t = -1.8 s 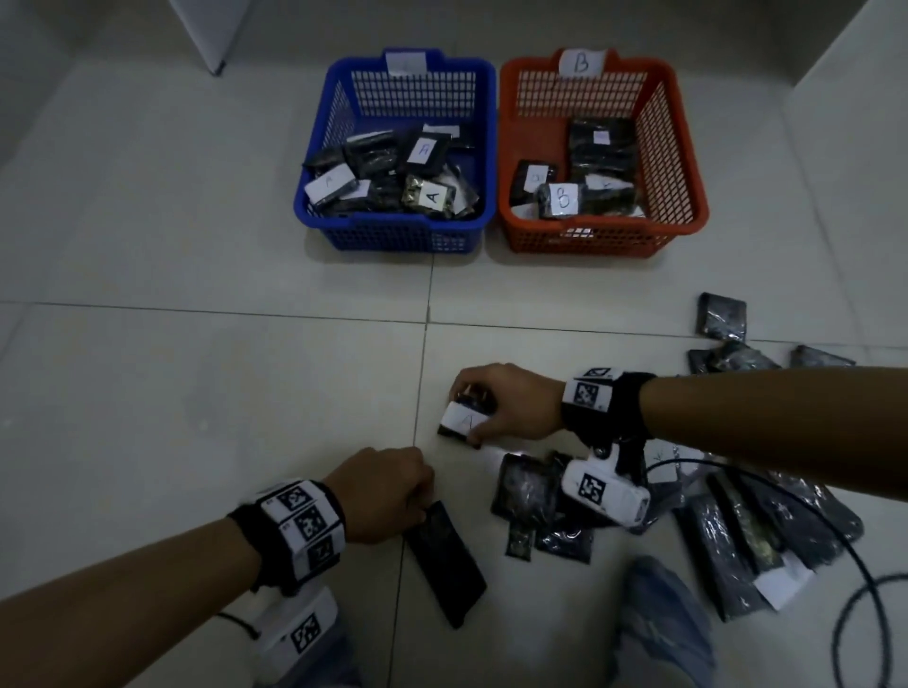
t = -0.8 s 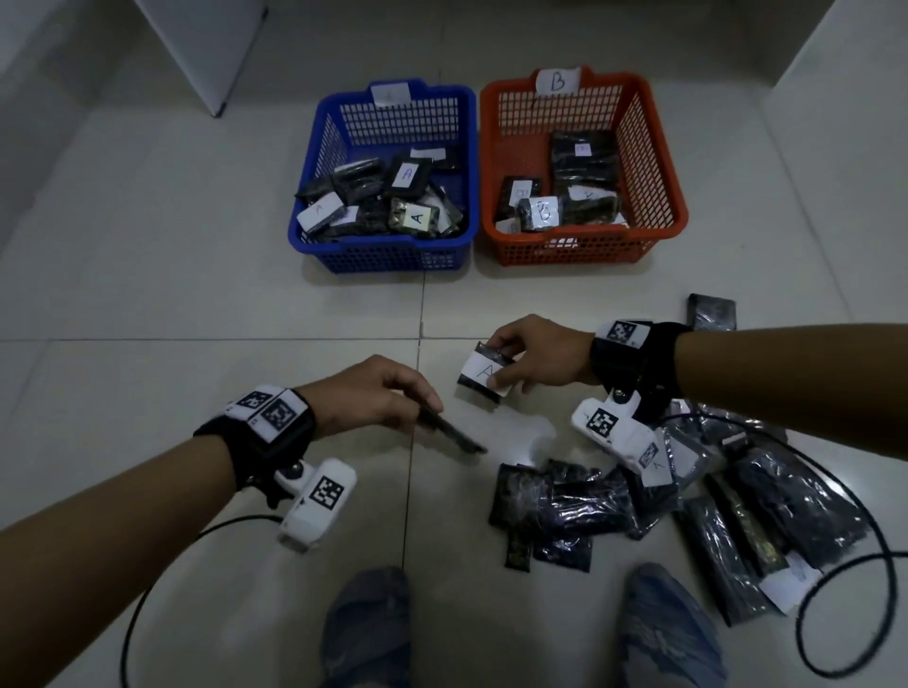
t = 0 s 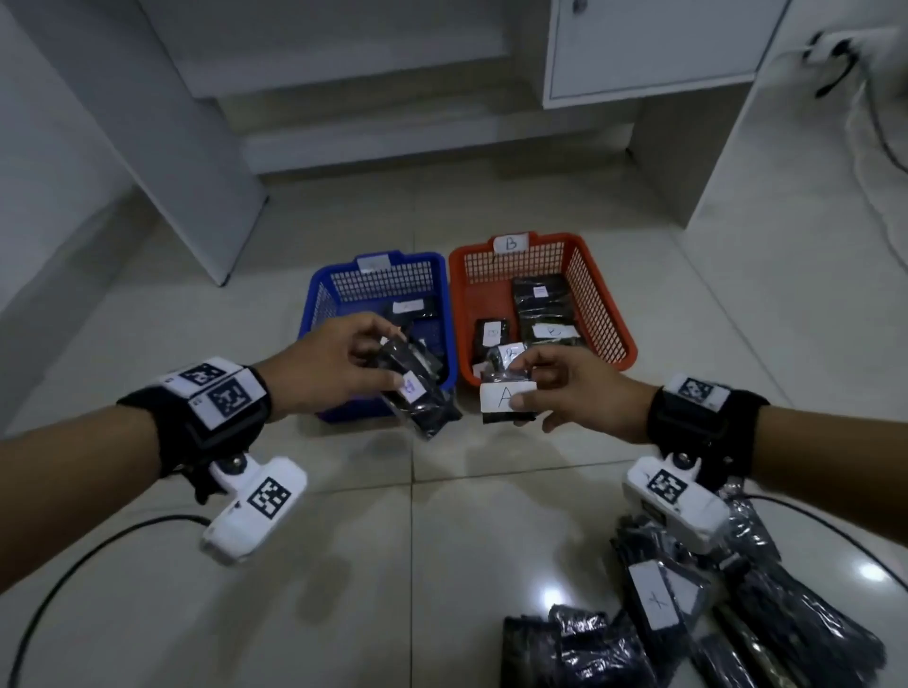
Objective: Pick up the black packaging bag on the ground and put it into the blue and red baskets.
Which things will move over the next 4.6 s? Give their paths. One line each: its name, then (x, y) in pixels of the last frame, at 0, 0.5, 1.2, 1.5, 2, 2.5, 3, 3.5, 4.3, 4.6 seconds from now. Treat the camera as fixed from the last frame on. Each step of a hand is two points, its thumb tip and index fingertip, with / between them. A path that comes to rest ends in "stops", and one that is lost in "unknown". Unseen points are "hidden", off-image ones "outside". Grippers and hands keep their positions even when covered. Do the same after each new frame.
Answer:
small black bag with large A label: (508, 399) (515, 353) (382, 336) stops
long black bag with small A label: (414, 387) (358, 312) (316, 350) stops
black bag with bold A label: (529, 650) (529, 650) (529, 650) (529, 650) (529, 650) (529, 650) (532, 642) (533, 535) (511, 491) (464, 443)
long black bag with long A label: (654, 596) (654, 596) (654, 596) (654, 596) (654, 596) (654, 596) (660, 599) (631, 507) (592, 454) (553, 410)
left hand: (402, 379)/(405, 343) (347, 315)/(331, 300) (326, 365)/(309, 361) (317, 362)/(302, 360) (285, 340)/(298, 350) (516, 530)/(517, 502) (540, 667)/(543, 624) (528, 545)/(536, 531) (500, 526)/(510, 482) (464, 453)/(453, 426)
right hand: (513, 403)/(509, 376) (522, 348)/(528, 338) (380, 336)/(388, 310) (392, 329)/(396, 303) (413, 338)/(411, 312) (564, 498)/(556, 481) (652, 564)/(643, 538) (653, 481)/(662, 485) (629, 441)/(635, 448) (586, 401)/(594, 404)

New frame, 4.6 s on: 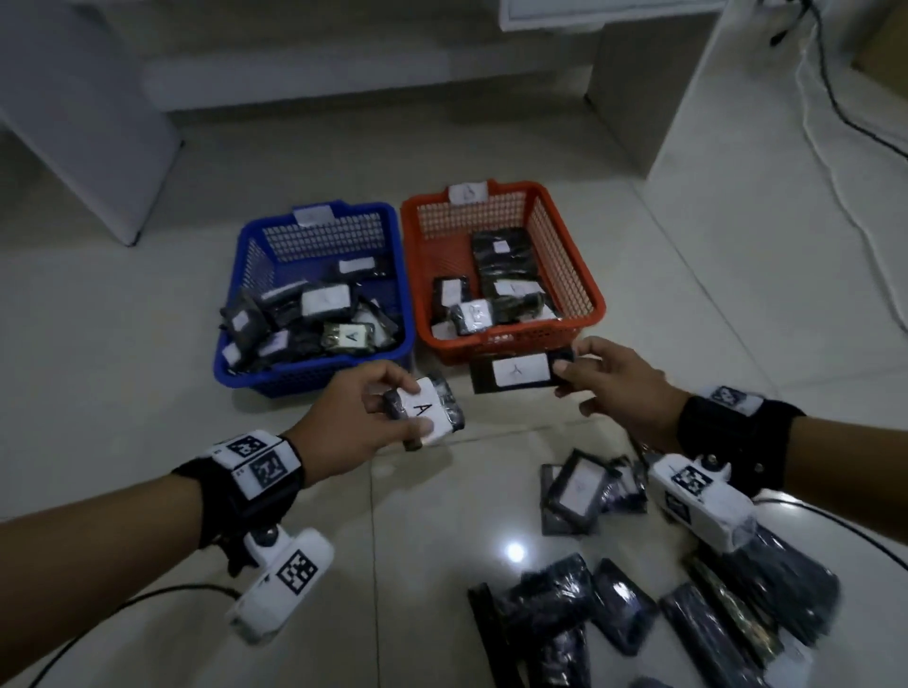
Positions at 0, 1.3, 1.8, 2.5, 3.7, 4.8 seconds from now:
black bag with bold A label: (424, 411) (281, 313) stops
long black bag with long A label: (521, 370) (386, 295) stops
flat black bag with B label: (580, 487) hidden (577, 484) (507, 409) (487, 290) (485, 305)
flat black bag with B label: (556, 505) (556, 505) (556, 505) (556, 505) (561, 275) (576, 297)
left hand: (425, 422)/(411, 394) (285, 308)/(263, 313) (506, 451)/(506, 441) (508, 420)/(491, 388) (482, 298)/(492, 265) (539, 395)/(546, 380)
right hand: (556, 358)/(564, 361) (421, 318)/(418, 307) (575, 496)/(567, 446) (531, 408)/(542, 404) (589, 275)/(593, 267) (588, 400)/(582, 383)

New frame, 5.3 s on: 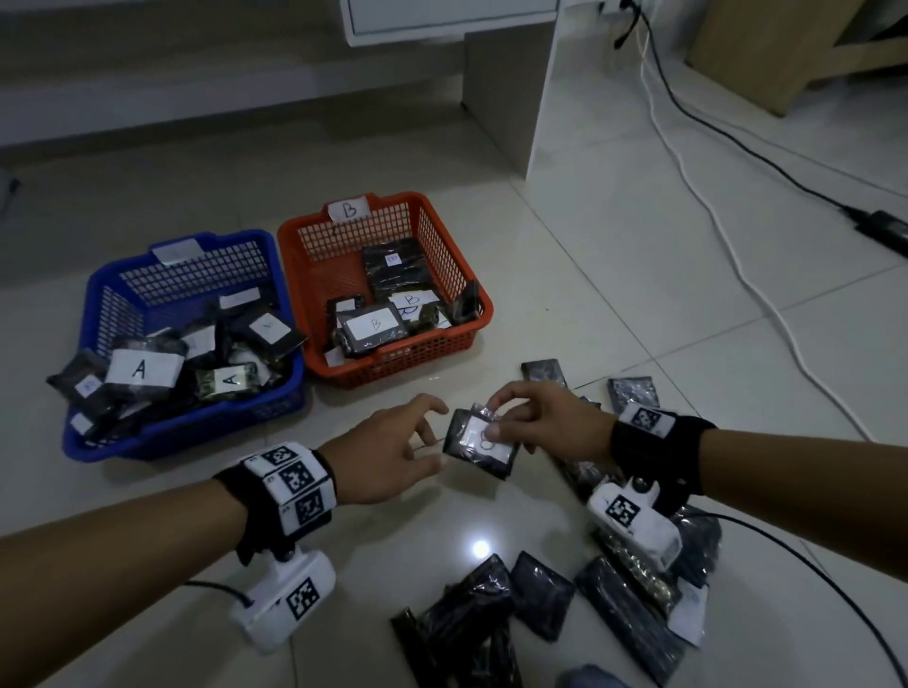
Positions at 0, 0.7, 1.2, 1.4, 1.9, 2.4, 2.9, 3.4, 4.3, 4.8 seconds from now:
shiny black bag with rounded B label: (481, 441) (402, 402) (352, 389) (342, 382) (375, 314) (384, 317) stops
small black bag with B label: hidden hidden (428, 372) (430, 376) (458, 294) (440, 298) stops
small square black bag with B label: (543, 373) (543, 373) hidden hidden hidden hidden hidden (539, 379) (449, 381) (413, 388)
small crinkled black bag with B label: hidden hidden hidden hidden hidden hidden hidden (576, 418) (568, 408) (563, 402)
left hand: (451, 454)/(453, 412) (370, 411)/(365, 403) (323, 391)/(319, 391) (311, 366)/(314, 365) (359, 308)/(359, 279) (395, 319)/(392, 290) (399, 325)/(395, 294) (466, 334)/(462, 329) (446, 384)/(441, 361) (413, 397)/(405, 361)
right hand: (487, 430)/(490, 417) (432, 381)/(411, 400) (430, 400)/(431, 353) (430, 386)/(434, 353) (465, 299)/(465, 264) (452, 286)/(465, 285) (459, 306)/(465, 300) (532, 371)/(545, 351) (490, 385)/(489, 349) (556, 422)/(551, 401)

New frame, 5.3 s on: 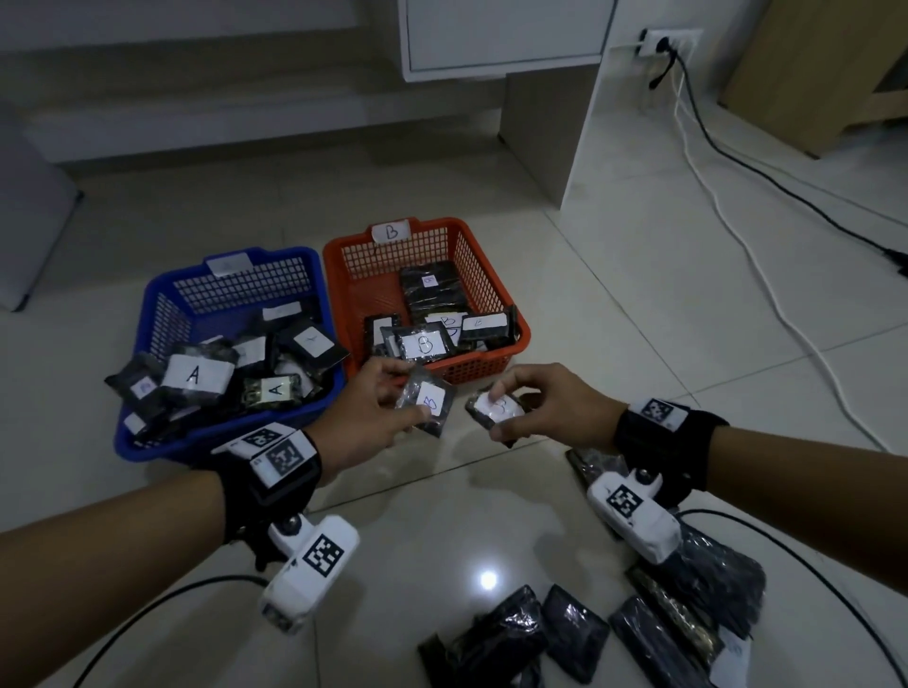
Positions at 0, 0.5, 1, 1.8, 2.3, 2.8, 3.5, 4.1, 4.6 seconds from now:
small square black bag with B label: (427, 400) (398, 385) (395, 344) (387, 352) (379, 357) (382, 350) (386, 340) stops
small crinkled black bag with B label: (497, 411) (468, 389) (465, 327) (475, 325) stops
large square black bag with B label: (621, 475) (621, 475) (621, 475) (621, 475) (621, 475) (615, 482) (497, 444) (435, 424) (487, 448)
long wide black bag with white label: (712, 572) (712, 572) (712, 572) (712, 572) (712, 572) (712, 572) (712, 572) (712, 572) (675, 556)
left hand: (429, 404)/(416, 369) (393, 384)/(395, 354) (393, 340)/(390, 317) (399, 355)/(384, 332) (387, 365)/(382, 331) (439, 412)/(442, 392) (455, 388)/(462, 446) (412, 427)/(416, 409) (460, 449)/(465, 429)
right hand: (494, 432)/(498, 403) (478, 396)/(480, 370) (471, 322)/(460, 318) (474, 339)/(466, 318) (528, 335)/(519, 316) (602, 489)/(590, 423) (493, 439)/(501, 405) (582, 492)/(570, 462) (657, 551)/(660, 534)

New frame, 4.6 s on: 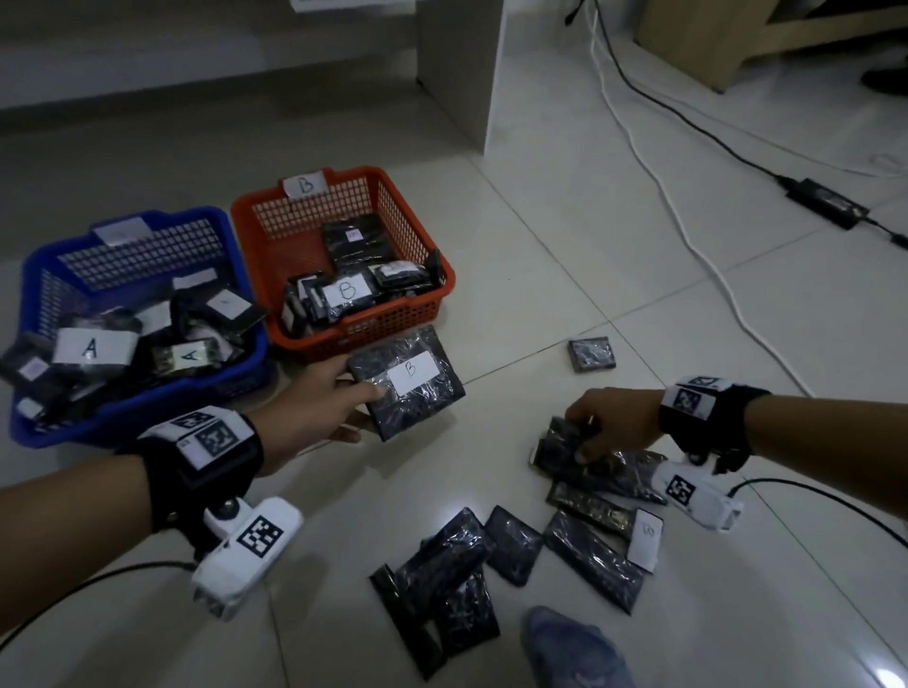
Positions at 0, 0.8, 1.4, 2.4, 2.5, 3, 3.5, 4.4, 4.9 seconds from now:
large square black bag with B label: (406, 380) (336, 400) (330, 406) (263, 228) (263, 225) (312, 265) (317, 275) stops
long wide black bag with white label: (596, 461) (458, 385) (428, 403) (405, 230) (405, 222) (376, 232) (378, 257) stops
long black bag with blue A label: (444, 557) (444, 557) (444, 557) hidden hidden hidden hidden (449, 547) (408, 457)
small dark bag with yellowish B label: hidden hidden hidden (521, 421) (521, 421) (521, 421) (521, 421) (518, 414) (467, 403)
left hand: (385, 388)/(390, 369) (304, 393)/(312, 392) (294, 399)/(305, 394) (242, 234)/(204, 205) (251, 234)/(213, 204) (293, 249)/(285, 242) (294, 237)/(293, 239) (445, 555)/(445, 510) (394, 460)/(397, 453)
right hand: (579, 459)/(581, 444) (412, 377)/(417, 376) (436, 396)/(422, 383) (430, 238)/(425, 214) (427, 237)/(434, 205) (391, 217)/(389, 214) (409, 218)/(408, 218) (513, 433)/(505, 404) (478, 413)/(483, 398)

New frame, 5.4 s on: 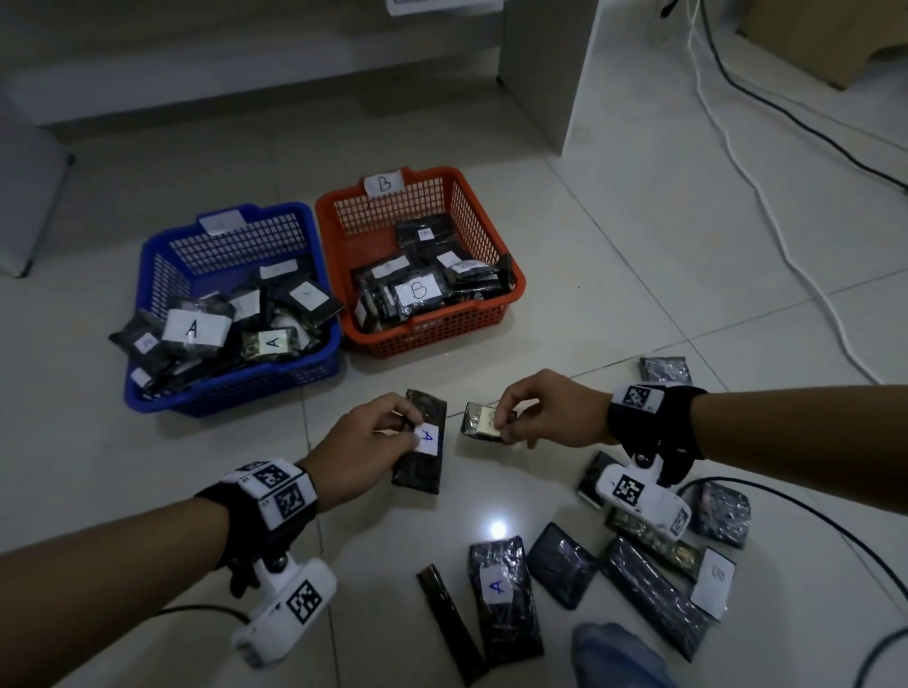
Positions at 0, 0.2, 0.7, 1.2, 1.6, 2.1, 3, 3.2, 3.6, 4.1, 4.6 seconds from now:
long black bag with blue A label: (420, 441) (407, 432) (375, 291) (384, 241) (365, 244) (334, 217) (257, 244) (228, 240) hidden hidden hidden
small dark bag with yellowish B label: (484, 421) (482, 433) (474, 307) (468, 228) (453, 233) (470, 213) (446, 241) (434, 240) stops
long glossy black bag with blue A label: (505, 600) (505, 600) (505, 600) (505, 600) (505, 600) (505, 600) (505, 600) (505, 600) (505, 600) (505, 600) (513, 618)
left hand: (408, 435)/(417, 426) (404, 443)/(394, 399) (368, 290)/(352, 262) (374, 235)/(358, 235) (351, 239)/(343, 236) (307, 219)/(304, 214) (228, 248)/(232, 233) (200, 240)/(206, 233) (205, 248)/(214, 264) (483, 277)/(485, 276) (508, 602)/(512, 545)
right hand: (508, 433)/(502, 425) (505, 441)/(503, 410) (499, 309)/(501, 290) (466, 214)/(478, 208) (453, 211)/(466, 211) (479, 208)/(482, 190) (450, 238)/(452, 231) (450, 231)/(446, 225) (467, 214)/(459, 212) (518, 328)/(505, 323) (613, 484)/(604, 468)

